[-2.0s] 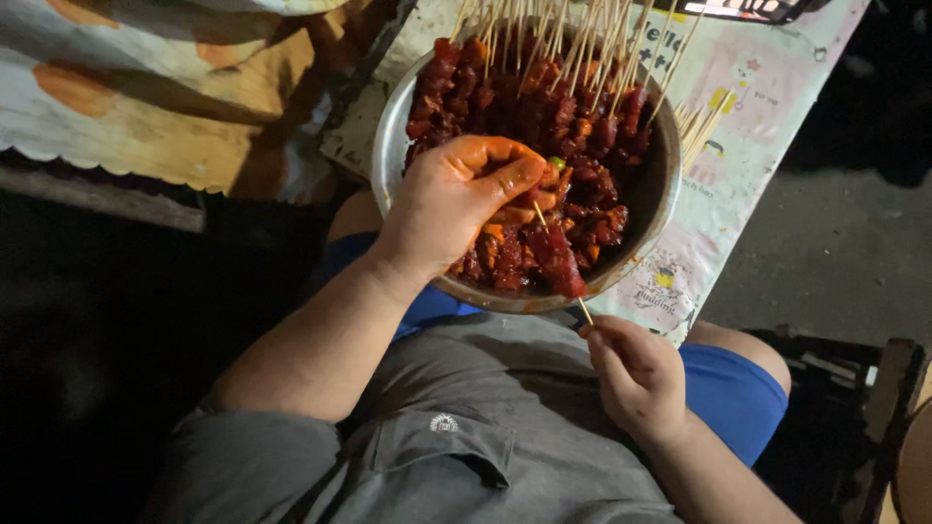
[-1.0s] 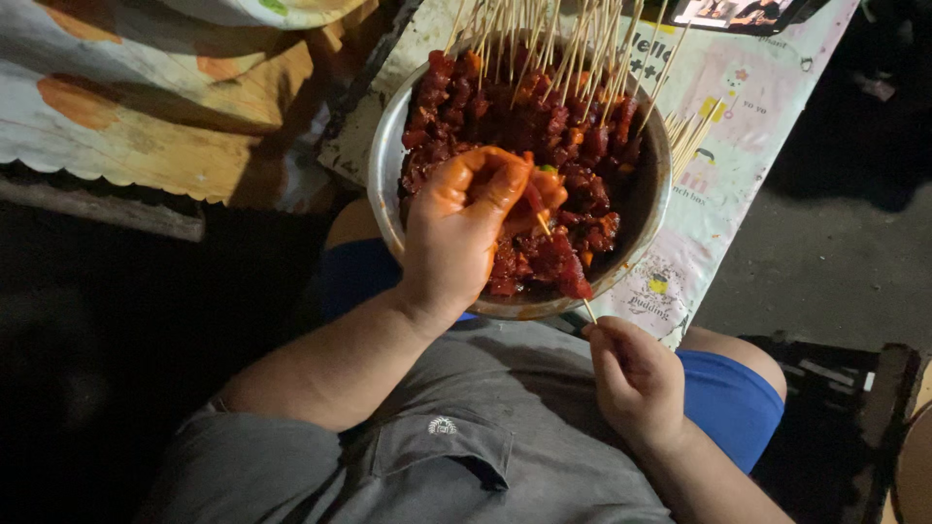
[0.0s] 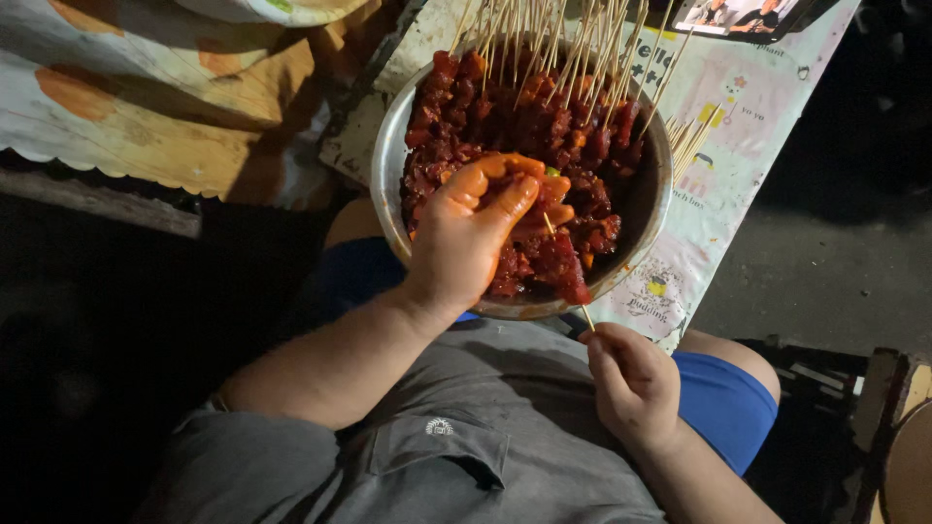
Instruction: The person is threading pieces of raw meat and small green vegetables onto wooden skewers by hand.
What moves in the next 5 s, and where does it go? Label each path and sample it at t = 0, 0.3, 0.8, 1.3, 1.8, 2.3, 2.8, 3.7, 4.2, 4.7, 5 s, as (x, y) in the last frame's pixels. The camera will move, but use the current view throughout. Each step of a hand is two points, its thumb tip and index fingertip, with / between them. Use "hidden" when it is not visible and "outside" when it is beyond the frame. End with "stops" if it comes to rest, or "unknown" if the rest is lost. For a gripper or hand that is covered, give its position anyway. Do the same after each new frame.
wooden skewer with meat: (568, 271) (567, 274) (569, 274) (574, 285) (569, 279) (581, 275) (575, 272) (584, 268) (588, 258) (580, 263) (567, 278)
red marinated meat strip: (530, 192) (534, 206) (541, 210) (553, 225) (553, 223) (556, 204) (547, 202) (561, 207) (575, 197) (561, 197) hidden
left hand: (523, 181)/(544, 170) (524, 188)/(550, 177) (530, 180)/(556, 178) (540, 198)/(570, 202) (539, 203)/(564, 195) (579, 254)/(593, 254) (567, 236)/(586, 242) (579, 269)/(592, 232) (541, 212)/(541, 152) (550, 246)/(575, 213) (565, 280)/(590, 263)

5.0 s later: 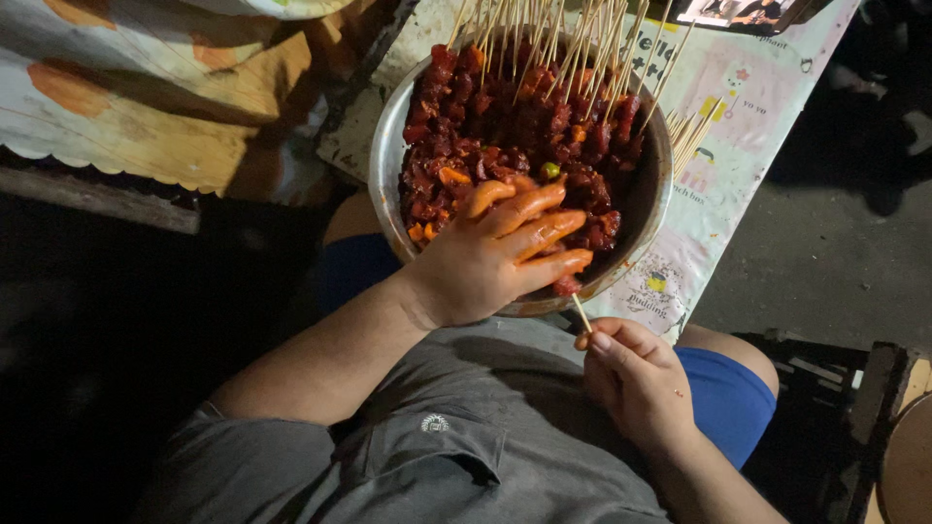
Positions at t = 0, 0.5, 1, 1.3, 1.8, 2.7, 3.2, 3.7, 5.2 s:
wooden skewer with meat: (561, 274) (543, 248) (523, 196) (463, 75) (514, 28) (487, 55) stops
left hand: (559, 276)/(584, 258) (519, 239)/(541, 218) (493, 212)/(506, 177) (457, 111)/(434, 115) (524, 66)/(514, 11) (534, 179)/(515, 134) (511, 215)/(495, 188) stops
right hand: (601, 336)/(585, 343) (639, 329)/(580, 331) (629, 334)/(580, 334) (630, 333)/(584, 330) (637, 325)/(591, 323) (709, 293)/(674, 286) (729, 182)/(734, 185) (676, 175)/(687, 189) (706, 172)/(694, 170)

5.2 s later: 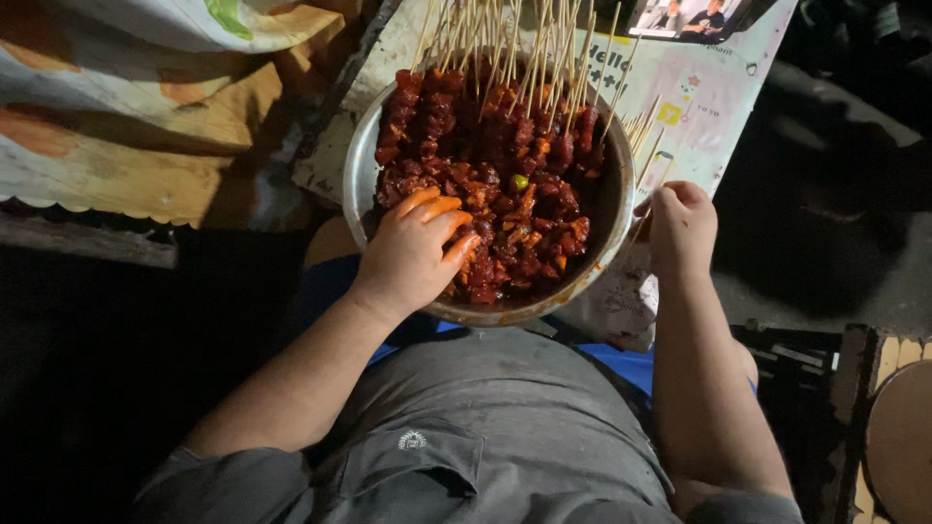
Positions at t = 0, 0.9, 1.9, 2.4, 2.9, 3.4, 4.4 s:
bare wooden skewer: (651, 204) (701, 184) (551, 262) (523, 269) (521, 265) (565, 238) (540, 249)
left hand: (474, 239)/(463, 217) (476, 241)/(465, 219) (472, 242)/(463, 220) (471, 244)/(461, 221) (470, 241)/(460, 220) (446, 220)/(444, 203) (467, 229)/(461, 215)
right hand: (661, 194)/(649, 192) (686, 246)/(678, 223) (592, 338)/(571, 345) (568, 348)/(552, 347) (563, 335)/(552, 333) (584, 317)/(577, 313) (568, 327)/(554, 324)

